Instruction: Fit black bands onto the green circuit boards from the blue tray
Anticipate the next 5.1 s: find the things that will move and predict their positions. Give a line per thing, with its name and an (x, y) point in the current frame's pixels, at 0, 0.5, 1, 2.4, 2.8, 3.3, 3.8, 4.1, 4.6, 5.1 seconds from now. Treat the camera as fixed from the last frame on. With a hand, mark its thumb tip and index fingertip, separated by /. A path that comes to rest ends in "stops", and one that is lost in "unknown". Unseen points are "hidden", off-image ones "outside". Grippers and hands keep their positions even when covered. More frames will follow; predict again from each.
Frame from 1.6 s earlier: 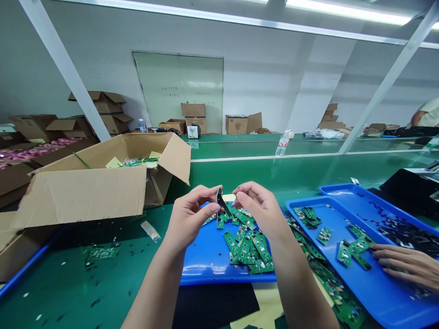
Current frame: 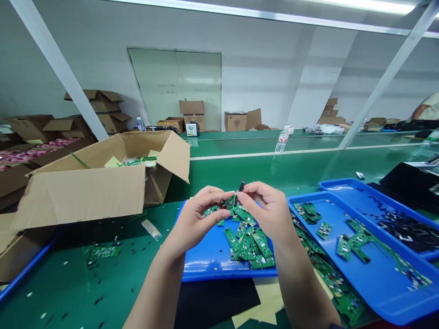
green circuit board: (230, 201) (218, 196) (223, 198) hidden hidden hidden hidden hidden hidden hidden
black sheet with yellow backing: (216, 301) (216, 301) (216, 301) (216, 301) (216, 301) (216, 301) (216, 301) (216, 301) (216, 301) (227, 313)
left hand: (232, 212)/(236, 196) (224, 203)/(226, 187) (226, 204)/(230, 189) (235, 213)/(234, 206) (222, 243)/(219, 226) (189, 314)/(188, 287) (188, 311)/(187, 287) (190, 306)/(192, 284) (184, 310)/(190, 288) (182, 315)/(182, 313)
right hand: (239, 195)/(239, 200) (246, 207)/(237, 193) (232, 201)/(236, 212) (312, 198)/(312, 188) (287, 214)/(285, 219) (308, 279)/(309, 285) (305, 277)/(324, 288) (310, 287)/(305, 284) (305, 274)/(300, 266) (195, 315)/(188, 311)

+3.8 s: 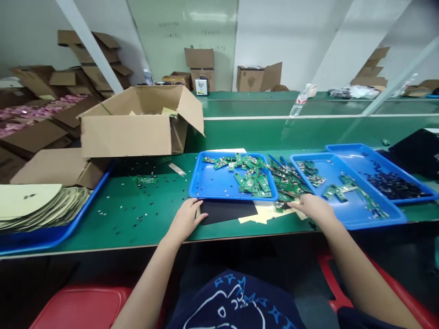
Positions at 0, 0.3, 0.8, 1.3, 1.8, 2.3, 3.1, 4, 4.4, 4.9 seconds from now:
green circuit board: hidden hidden hidden hidden hidden hidden hidden (222, 162) (222, 162) (221, 152)
long black band: hidden hidden hidden hidden hidden hidden hidden (339, 200) (316, 129) (278, 126)
left hand: (205, 214)/(204, 203) (206, 211)/(207, 202) (203, 214)/(206, 204) (201, 216)/(202, 215) (200, 215)/(195, 206) (199, 216)/(194, 205) (200, 217)/(200, 209) (218, 222)/(219, 213) (221, 185)/(222, 178) (223, 151)/(223, 157)
right hand: (289, 204)/(300, 210) (290, 210)/(287, 209) (288, 199)/(286, 196) (210, 215)/(206, 214) (207, 215)/(201, 213) (205, 217)/(197, 213) (208, 208)/(206, 209) (361, 187)/(374, 191) (309, 136)/(321, 131) (279, 130)/(279, 126)

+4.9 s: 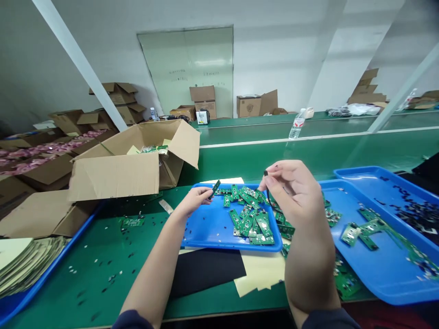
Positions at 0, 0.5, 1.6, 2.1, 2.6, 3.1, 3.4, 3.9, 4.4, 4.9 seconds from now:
green circuit board: (215, 189) (232, 179) (220, 202) (224, 205) (225, 201) (224, 203) (230, 208) (210, 198) (221, 185) (228, 190)
long black band: (265, 175) (253, 172) (242, 215) hidden hidden hidden (245, 211) (242, 195) (228, 204) (242, 172)
left hand: (216, 189)/(217, 194) (227, 187)/(235, 188) (227, 191)/(235, 187) (229, 192)/(231, 211) (229, 191)/(231, 212) (226, 183)/(228, 203) (237, 192)/(235, 217) (213, 184)/(215, 205) (218, 190)/(231, 173) (230, 198)/(239, 178)
right hand: (268, 180)/(267, 175) (247, 180)/(254, 166) (239, 195)/(229, 173) (238, 194)/(224, 176) (234, 193)/(222, 174) (238, 191)/(231, 188) (243, 186)/(237, 191) (266, 183)/(271, 156) (233, 196)/(228, 191) (240, 185)/(238, 187)

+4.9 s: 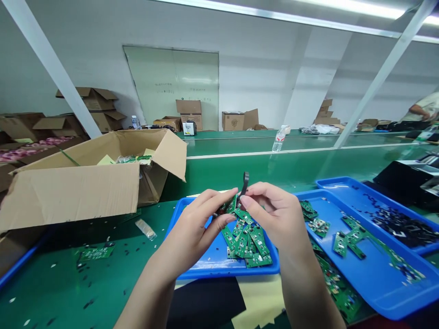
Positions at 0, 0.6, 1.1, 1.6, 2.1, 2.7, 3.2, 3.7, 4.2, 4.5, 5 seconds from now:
green circuit board: (228, 205) (213, 198) (218, 214) (219, 209) (216, 207) (220, 212) (225, 196) (224, 195) (228, 208) (215, 205) (222, 207)
long black band: (245, 184) (225, 198) (249, 217) (258, 244) (272, 282) (287, 267) (261, 263) (239, 260) (241, 254) (242, 227) (251, 245)
left hand: (232, 215)/(242, 191) (212, 202)/(219, 185) (210, 220)/(229, 213) (210, 214)/(230, 208) (215, 212)/(222, 192) (225, 227)/(230, 198) (225, 205)/(233, 186) (231, 207)/(230, 184) (235, 208)/(244, 201) (217, 198)/(226, 185) (226, 199)/(233, 187)
right hand: (243, 199)/(241, 201) (294, 242)/(266, 187) (284, 164)/(284, 162) (237, 216)/(234, 225) (228, 220)/(235, 236) (230, 225)/(240, 240) (222, 213)/(237, 177) (228, 206)/(227, 204) (240, 199)/(238, 200) (245, 197)/(241, 191) (240, 200)/(235, 204)

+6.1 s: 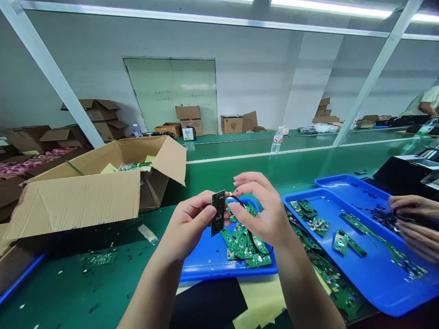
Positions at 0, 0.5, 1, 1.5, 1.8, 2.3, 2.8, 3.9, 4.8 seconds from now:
green circuit board: (217, 213) (226, 219) (201, 194) (217, 201) (206, 196) (211, 211) (209, 204) (218, 219) hidden
long black band: (246, 219) (249, 223) (214, 180) (251, 185) (242, 190) (219, 239) (239, 250) (227, 165) (321, 188)
left hand: (218, 210)/(229, 198) (237, 224)/(239, 222) (205, 200)/(208, 183) (218, 209)/(223, 191) (214, 204)/(214, 186) (212, 215)/(216, 199) (210, 210)/(214, 193) (225, 210)/(230, 195) unknown
right hand: (232, 203)/(234, 200) (243, 193)/(234, 187) (270, 194)/(264, 196) (233, 206)/(226, 204) (230, 219)/(213, 197) (242, 189)/(234, 198) (221, 212)/(228, 226) (239, 202)/(244, 168) (318, 194)/(332, 185)

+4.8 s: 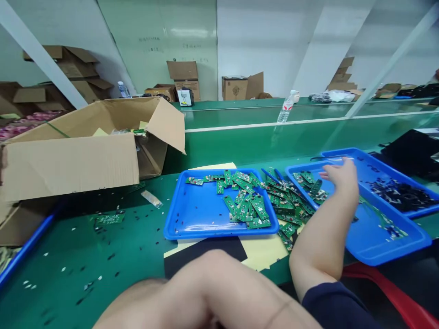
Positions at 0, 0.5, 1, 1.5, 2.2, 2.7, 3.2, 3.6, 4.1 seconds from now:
green circuit board: hidden hidden hidden (227, 177) (192, 178) (185, 186) (185, 194) (203, 200) (209, 200)
long black band: (326, 159) (214, 171) (207, 162) (228, 115) (209, 207) (194, 223) (201, 159) (216, 169) (221, 172)
right hand: (322, 165)/(338, 157) (226, 198)/(220, 172) (219, 189)/(216, 163) (226, 185)/(250, 129) (236, 183)/(224, 177) (228, 178)/(211, 150) (227, 193)/(207, 167) (230, 190)/(212, 178) (230, 192)/(214, 186)

